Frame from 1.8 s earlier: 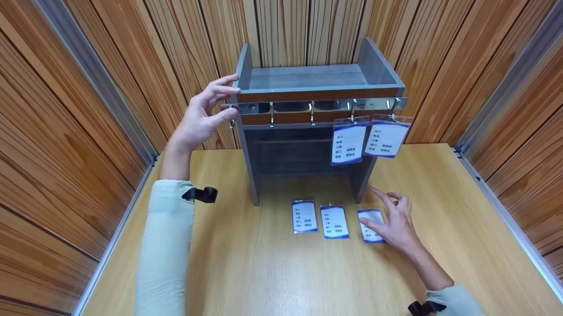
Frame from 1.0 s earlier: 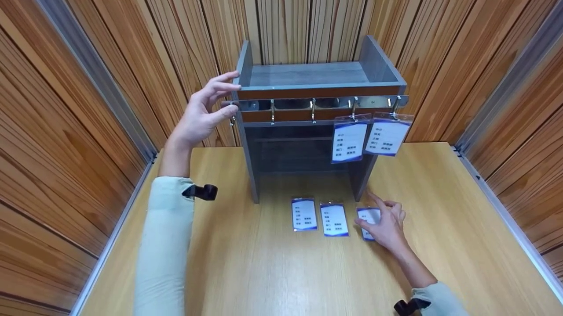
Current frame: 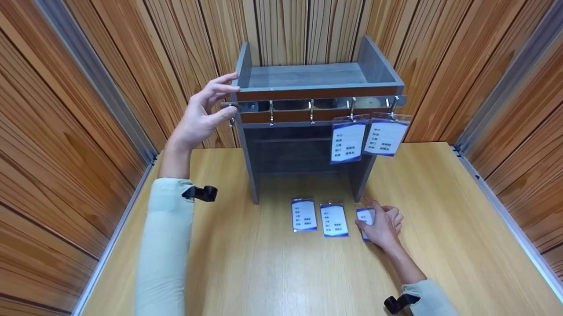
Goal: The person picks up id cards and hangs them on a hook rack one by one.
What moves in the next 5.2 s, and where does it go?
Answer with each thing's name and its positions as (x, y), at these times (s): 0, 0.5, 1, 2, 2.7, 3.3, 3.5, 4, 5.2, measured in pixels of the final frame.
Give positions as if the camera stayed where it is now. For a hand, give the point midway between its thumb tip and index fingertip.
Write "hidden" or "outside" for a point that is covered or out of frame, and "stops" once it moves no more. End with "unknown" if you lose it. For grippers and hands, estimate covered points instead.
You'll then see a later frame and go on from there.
blue and white ID card: (369, 224) (367, 223) (367, 222) (368, 220) (367, 221) (364, 218) (362, 216) (358, 213) (330, 206)
right hand: (365, 211) (365, 211) (367, 211) (370, 211) (369, 211) (364, 210) (362, 209) (358, 206) (332, 199)

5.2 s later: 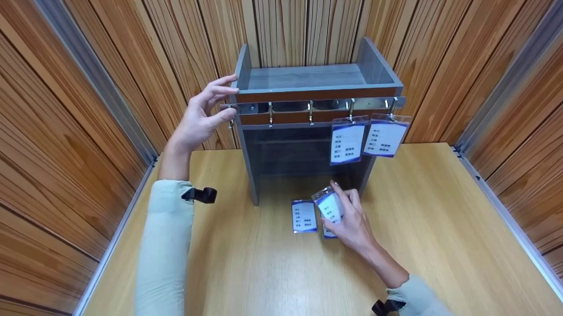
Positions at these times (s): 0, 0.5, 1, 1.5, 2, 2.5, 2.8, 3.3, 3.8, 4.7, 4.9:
blue and white ID card: (330, 207) (321, 198) (308, 188) (304, 177) (306, 165) (314, 150) (315, 145) stops
right hand: (332, 201) (321, 192) (309, 182) (305, 171) (306, 158) (314, 143) (315, 138) stops

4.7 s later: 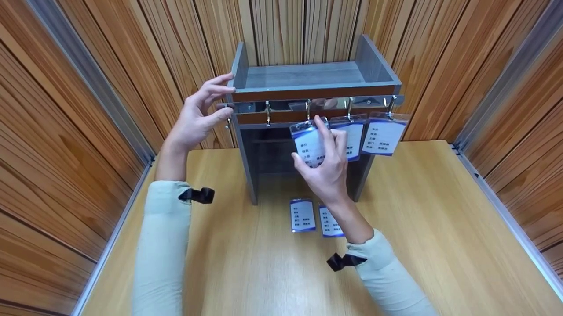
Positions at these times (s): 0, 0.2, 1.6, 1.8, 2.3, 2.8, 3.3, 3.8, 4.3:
right hand: (310, 137) (309, 137) (307, 135) (306, 138) (308, 138) (310, 141) (316, 151) (319, 160) (320, 170)

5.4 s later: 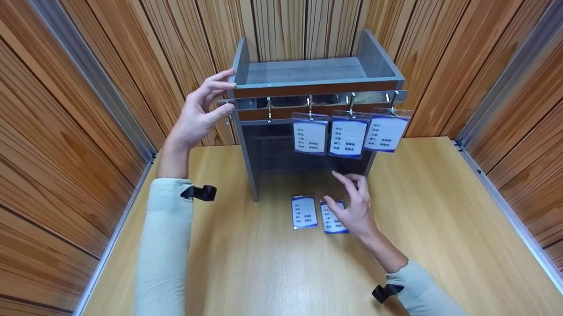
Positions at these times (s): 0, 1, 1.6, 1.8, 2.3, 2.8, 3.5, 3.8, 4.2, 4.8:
right hand: (333, 186) (332, 198) (330, 204) (329, 204) (328, 205) (331, 206) stops

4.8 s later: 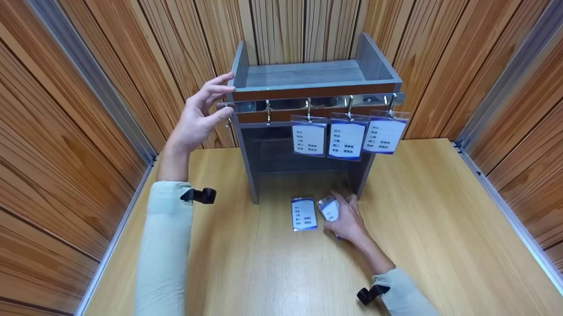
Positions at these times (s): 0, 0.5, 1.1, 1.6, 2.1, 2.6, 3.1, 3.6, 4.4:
blue and white ID card: (333, 213) (329, 211) (326, 211) (315, 208) (308, 206) (297, 199) (289, 191) (282, 177) (278, 155)
right hand: (333, 208) (331, 208) (324, 206) (315, 203) (306, 201) (297, 195) (288, 186) (281, 172) (279, 151)

